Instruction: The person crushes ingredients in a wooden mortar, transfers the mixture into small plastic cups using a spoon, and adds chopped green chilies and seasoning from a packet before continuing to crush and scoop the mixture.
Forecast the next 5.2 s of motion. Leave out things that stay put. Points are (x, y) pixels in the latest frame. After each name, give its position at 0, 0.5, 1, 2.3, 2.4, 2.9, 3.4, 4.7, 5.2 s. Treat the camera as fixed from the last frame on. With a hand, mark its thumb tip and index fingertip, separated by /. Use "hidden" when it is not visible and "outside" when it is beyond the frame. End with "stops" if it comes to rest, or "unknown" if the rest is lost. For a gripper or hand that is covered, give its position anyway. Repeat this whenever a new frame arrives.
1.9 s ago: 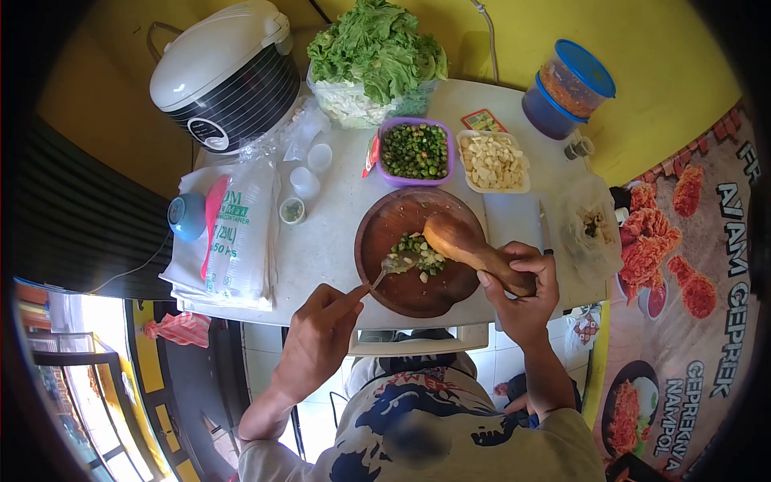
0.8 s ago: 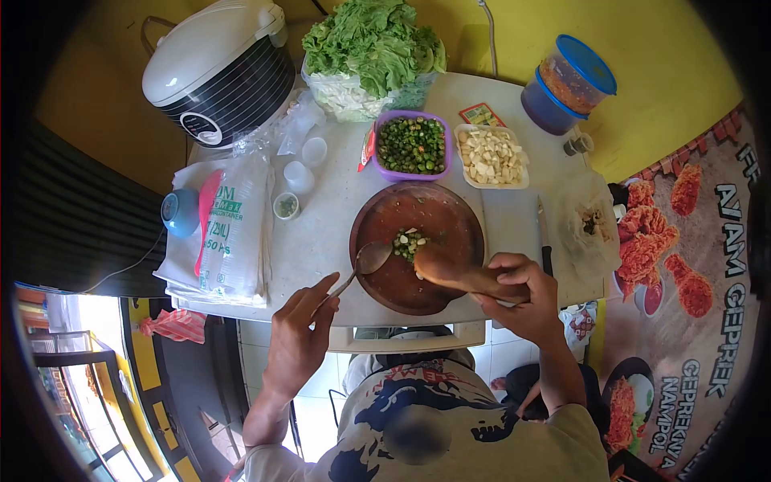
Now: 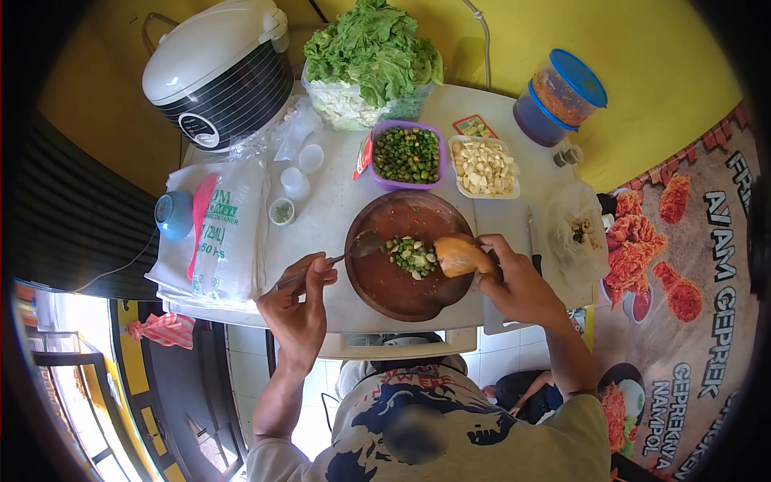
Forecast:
wooden pestle: (465, 257) (452, 263) (423, 250) (407, 248) (411, 252) (421, 243) (422, 256) (406, 250) (449, 223)
metal spoon: (336, 259) (344, 260) (361, 252) (348, 257) (348, 256) (342, 256) (360, 256) (344, 249) (373, 233)
left hand: (321, 261)/(325, 258) (333, 264)/(334, 257) (353, 263)/(351, 252) (339, 265)/(335, 257) (341, 263)/(336, 255) (338, 262)/(332, 254) (355, 260)/(349, 252) (339, 254)/(334, 247) (366, 237)/(365, 229)
right hand: (476, 282)/(480, 246) (462, 276)/(458, 232) (437, 273)/(419, 241) (424, 268)/(410, 228) (425, 268)/(409, 230) (434, 254)/(422, 216) (434, 278)/(429, 235) (422, 272)/(408, 234) (457, 224)/(450, 208)

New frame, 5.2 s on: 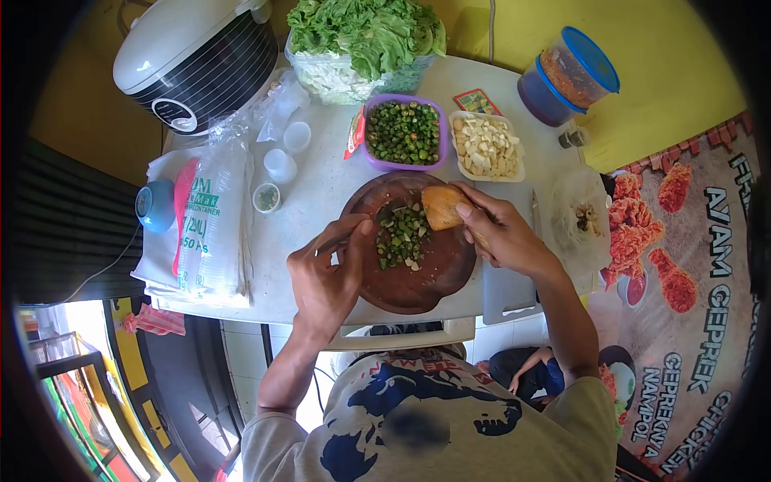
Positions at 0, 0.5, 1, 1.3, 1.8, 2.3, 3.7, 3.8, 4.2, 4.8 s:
wooden pestle: (451, 210) (404, 246) (424, 226) (428, 206) (401, 231) (459, 239) (429, 221) (421, 233) (402, 239) (393, 275)
metal spoon: (367, 224) (331, 259) (336, 235) (357, 243) (328, 260) (366, 229) (357, 248) (347, 255) (322, 277) (316, 263)
left hand: (360, 228)/(359, 219) (322, 267)/(319, 259) (330, 237)/(327, 231) (352, 253)/(348, 243) (318, 267)/(315, 261) (358, 236)/(354, 229) (353, 255)/(349, 247) (337, 266)/(334, 258) (310, 284)/(306, 277) (304, 268)/(301, 261)
right hand: (460, 212)/(451, 191) (421, 269)/(409, 223) (435, 232)/(425, 193) (437, 205)/(425, 179) (419, 251)/(405, 209) (464, 247)/(460, 219) (439, 218)/(429, 198) (431, 242)/(420, 209) (419, 257)/(406, 216) (414, 307)/(381, 266)

